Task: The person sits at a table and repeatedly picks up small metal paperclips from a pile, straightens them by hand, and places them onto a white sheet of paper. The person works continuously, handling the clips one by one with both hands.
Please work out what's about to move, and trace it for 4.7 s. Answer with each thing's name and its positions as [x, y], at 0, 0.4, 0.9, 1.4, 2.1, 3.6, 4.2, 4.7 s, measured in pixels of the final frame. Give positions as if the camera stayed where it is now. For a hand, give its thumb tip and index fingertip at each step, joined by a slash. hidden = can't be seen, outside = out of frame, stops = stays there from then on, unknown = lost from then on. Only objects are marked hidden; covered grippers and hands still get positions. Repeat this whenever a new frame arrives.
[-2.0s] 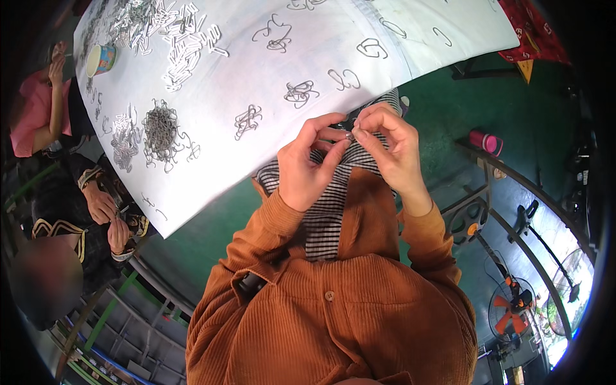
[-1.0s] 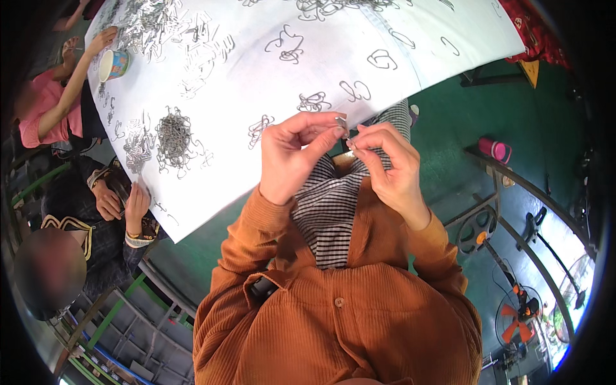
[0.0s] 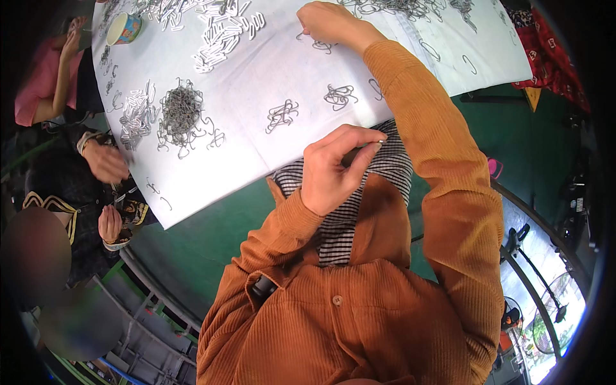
long chain of metal clips and hooks: [381, 142] [381, 142] [377, 132] [400, 140] [517, 204] outside outside outside
flat silver clip: [380, 141] [381, 141] [374, 130] [395, 137] hidden hidden hidden hidden
curved wire hook: [301, 35] [325, 27] [422, 127] [411, 134] hidden hidden hidden hidden
left hand: [371, 147]/[378, 137] [375, 146]/[381, 137] [371, 136]/[372, 125] [390, 145]/[393, 130] [450, 96]/[461, 84] [422, 65]/[463, 66] stops
right hand: [313, 28]/[313, 27] [339, 20]/[331, 21] [427, 129]/[421, 127] [410, 143]/[413, 141] [554, 262]/[557, 255] outside outside unknown

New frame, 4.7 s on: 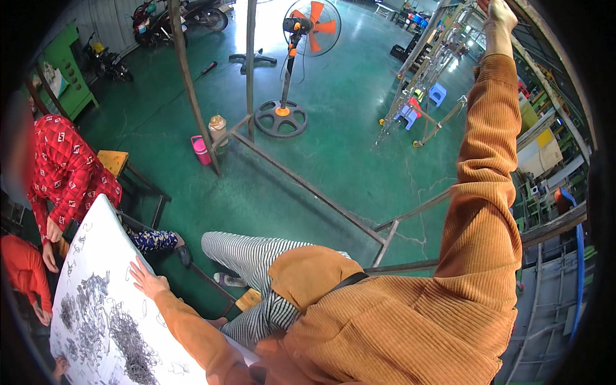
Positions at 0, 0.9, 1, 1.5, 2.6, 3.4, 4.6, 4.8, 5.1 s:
left hand: [156, 282]/[136, 256] [157, 263]/[138, 252] [159, 287]/[142, 277] [222, 384]/[220, 384] outside outside outside stops
right hand: outside [287, 20]/[288, 8] [219, 71]/[216, 62] [148, 307]/[142, 314] [182, 200]/[177, 200] [237, 321]/[235, 324] [189, 371]/[187, 369] [208, 374]/[207, 376] [207, 354]/[211, 353]

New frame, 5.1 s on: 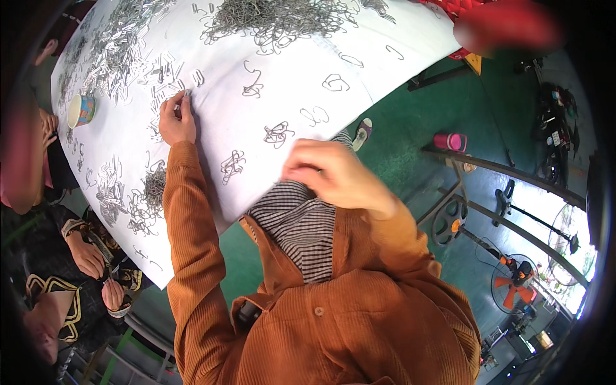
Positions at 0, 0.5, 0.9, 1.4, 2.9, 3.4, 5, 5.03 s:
left hand: [187, 97]/[185, 94] [185, 97]/[184, 93] [187, 97]/[187, 93] [189, 96]/[189, 92] [185, 97]/[183, 93] [174, 96]/[171, 93] [192, 96]/[191, 91] [192, 95]/[191, 91]
right hand: [294, 178]/[292, 183] [517, 356]/[508, 350] [370, 216]/[368, 221] [280, 98]/[278, 96] [315, 80]/[306, 69] [339, 63]/[335, 60] [260, 81]/[259, 79] [260, 82]/[260, 80]

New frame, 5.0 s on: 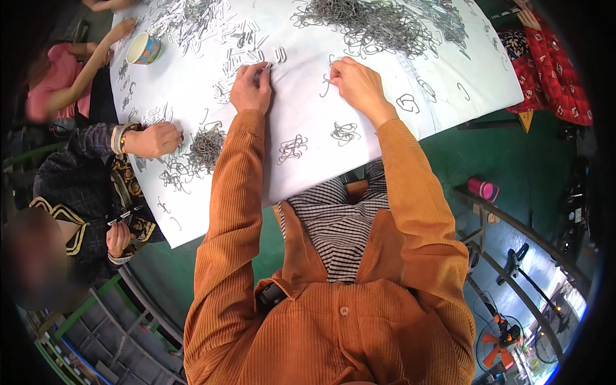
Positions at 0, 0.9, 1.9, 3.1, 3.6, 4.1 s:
short chain of metal clips and hooks: hidden [258, 60] [382, 166] [393, 164] [376, 164] [276, 159]
curved wire hook: [333, 64] [352, 127] [380, 159] hidden hidden hidden
left hand: [267, 70]/[267, 66] [258, 64]/[256, 60] [350, 140]/[351, 112] [388, 156]/[389, 144] [372, 165]/[373, 153] [271, 162]/[270, 150]
right hand: [337, 80]/[337, 77] [361, 130]/[359, 122] [387, 152]/[386, 150] [403, 171]/[408, 172] [385, 172]/[389, 171] [352, 74]/[355, 71]

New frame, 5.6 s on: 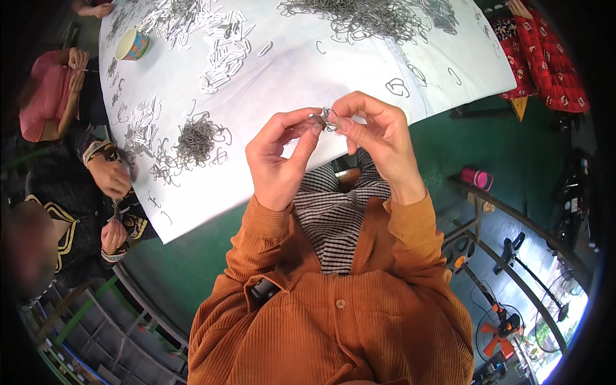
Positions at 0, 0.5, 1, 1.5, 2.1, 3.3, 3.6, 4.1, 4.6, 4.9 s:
short chain of metal clips and hooks: [321, 120] [349, 136] [367, 187] [371, 164] [356, 162] [379, 220] [384, 218] [385, 210] [387, 187] [385, 175]
curved wire hook: [329, 116] [351, 130] hidden hidden hidden hidden hidden hidden hidden hidden
curved wire hook: [320, 47] [320, 47] [320, 47] [320, 47] [320, 47] [374, 46] [359, 53] hidden hidden hidden
flat silver clip: [265, 48] [265, 48] [266, 49] [360, 133] [354, 160] [378, 219] [383, 217] [384, 210] [387, 186] [385, 174]
left hand: [318, 129]/[313, 111] [326, 131]/[328, 105] [261, 51]/[261, 47] [357, 141]/[361, 123] [352, 166]/[357, 151] [367, 222]/[380, 212] [372, 220]/[384, 211] [374, 214]/[385, 204] [380, 193]/[388, 181] [381, 182]/[388, 169]
right hand: [337, 120]/[332, 117] [353, 135]/[356, 127] [372, 188]/[379, 186] [376, 167]/[380, 164] [372, 131]/[373, 128] [371, 49]/[370, 42] [364, 56]/[363, 52] [360, 45]/[363, 42] [414, 127]/[411, 127] [410, 194]/[415, 189]

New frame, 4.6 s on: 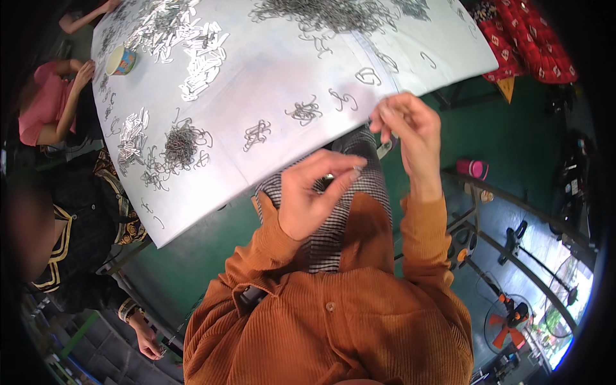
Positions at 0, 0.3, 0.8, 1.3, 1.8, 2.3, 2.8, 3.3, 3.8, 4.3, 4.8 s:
short chain of metal clips and hooks: [357, 169] [355, 158] [364, 160] [364, 165] [374, 173] [343, 164] [340, 175] [317, 157] [329, 161] [341, 165] [352, 170]
flat silver clip: hidden hidden hidden hidden hidden hidden hidden [225, 45] [256, 74] [308, 129] [350, 162]
left hand: [351, 176]/[358, 164] [351, 165]/[357, 152] [353, 161]/[359, 150] [354, 169]/[355, 141] [267, 103]/[274, 91] [220, 73]/[216, 71] [224, 28]/[183, 20] [225, 51]/[226, 40] [226, 71]/[225, 66] [310, 134]/[314, 126] [346, 166]/[350, 153]
right hand: [380, 108]/[377, 109] [382, 175]/[386, 170] [371, 173]/[376, 169] [378, 178]/[383, 174] [383, 175]/[388, 176] [357, 169]/[363, 168] [350, 180]/[353, 179] [332, 172]/[334, 169] [322, 189]/[328, 187] [337, 181]/[344, 177] [357, 177]/[364, 177]

